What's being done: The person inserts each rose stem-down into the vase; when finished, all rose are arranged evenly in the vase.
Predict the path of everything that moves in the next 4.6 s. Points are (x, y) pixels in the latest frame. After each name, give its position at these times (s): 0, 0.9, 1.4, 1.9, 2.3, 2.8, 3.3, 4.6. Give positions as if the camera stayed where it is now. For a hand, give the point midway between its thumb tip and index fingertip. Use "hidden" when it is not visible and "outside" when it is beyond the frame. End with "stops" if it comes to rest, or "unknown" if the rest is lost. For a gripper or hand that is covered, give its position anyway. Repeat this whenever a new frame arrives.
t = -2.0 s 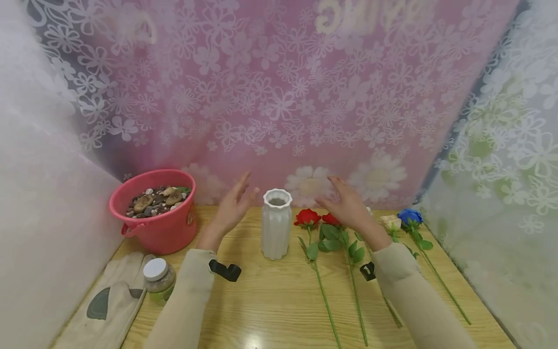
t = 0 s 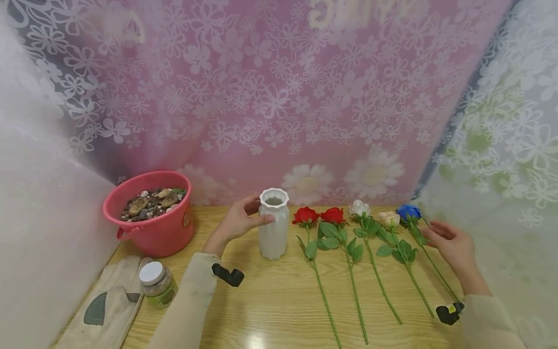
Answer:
blue rose: (409, 213) (409, 213) (409, 213) (409, 216) (413, 207) (410, 191) (394, 176) (404, 134)
right hand: (428, 225) (441, 247) (440, 253) (435, 256) (436, 248) (424, 234) (405, 220) (365, 177)

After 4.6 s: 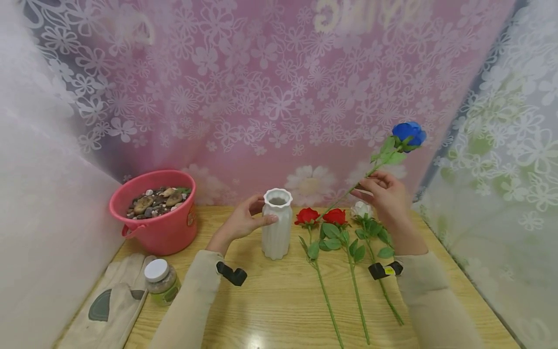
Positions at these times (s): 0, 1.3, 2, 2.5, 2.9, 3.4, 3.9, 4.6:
blue rose: (408, 136) (373, 133) (328, 126) (317, 127) (314, 130) (310, 126) (308, 129) (278, 156)
right hand: (368, 178) (327, 173) (303, 181) (296, 181) (294, 181) (293, 174) (293, 176) (286, 189)

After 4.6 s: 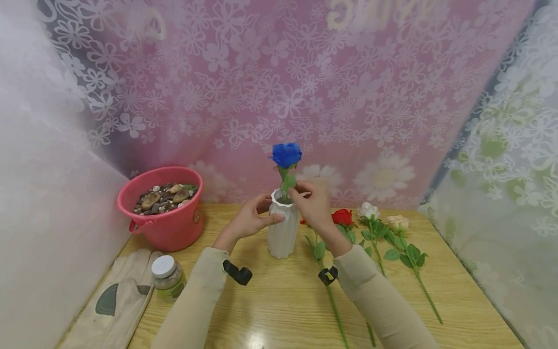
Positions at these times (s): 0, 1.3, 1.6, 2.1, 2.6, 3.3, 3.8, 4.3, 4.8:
peach rose: (398, 223) (398, 223) (398, 223) (398, 223) (398, 223) (398, 224) (399, 224) (403, 224) (399, 201)
right hand: (294, 188) (384, 201) (402, 212) (417, 231) (422, 249) (418, 259) (414, 261) (418, 259) (414, 242)

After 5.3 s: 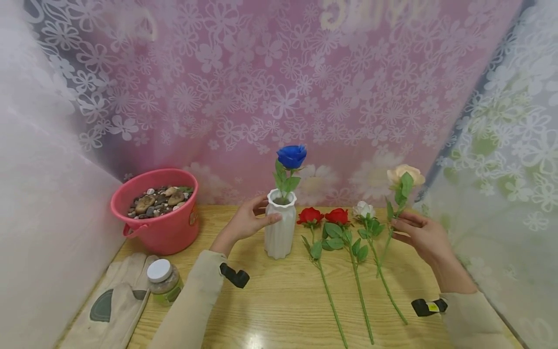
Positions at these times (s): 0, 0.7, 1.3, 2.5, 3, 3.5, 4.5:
peach rose: (405, 177) (405, 155) (401, 141) (345, 132) (295, 133) (278, 139) (261, 154)
right hand: (400, 216) (375, 197) (357, 175) (314, 179) (299, 185) (288, 188) (284, 191)

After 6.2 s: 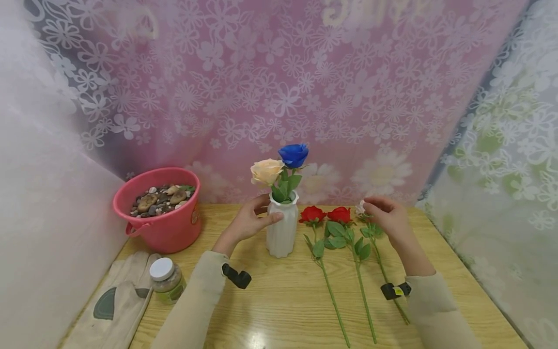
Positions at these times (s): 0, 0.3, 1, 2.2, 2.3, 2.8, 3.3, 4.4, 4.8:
white rose: (362, 207) (362, 207) (362, 207) (368, 208) (368, 207) (374, 206) (376, 193) (427, 156) (431, 152)
right hand: (368, 202) (380, 212) (389, 242) (385, 249) (383, 250) (385, 249) (388, 237) (382, 191) (375, 177)

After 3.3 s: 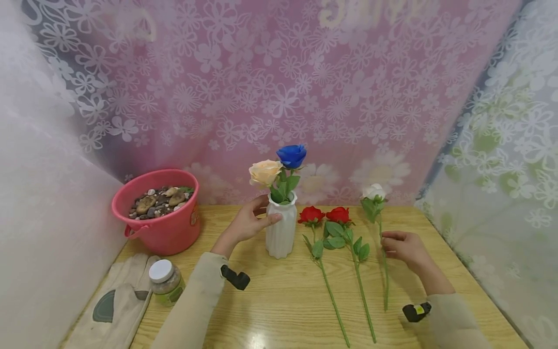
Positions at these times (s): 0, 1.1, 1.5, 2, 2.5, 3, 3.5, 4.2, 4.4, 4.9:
white rose: (374, 193) (424, 155) (427, 151) (423, 148) (417, 129) (380, 135) (353, 140) (353, 147) (358, 142) (319, 158)
right hand: (387, 237) (380, 191) (373, 177) (360, 171) (353, 166) (325, 177) (307, 187) (312, 180) (317, 175) (296, 193)

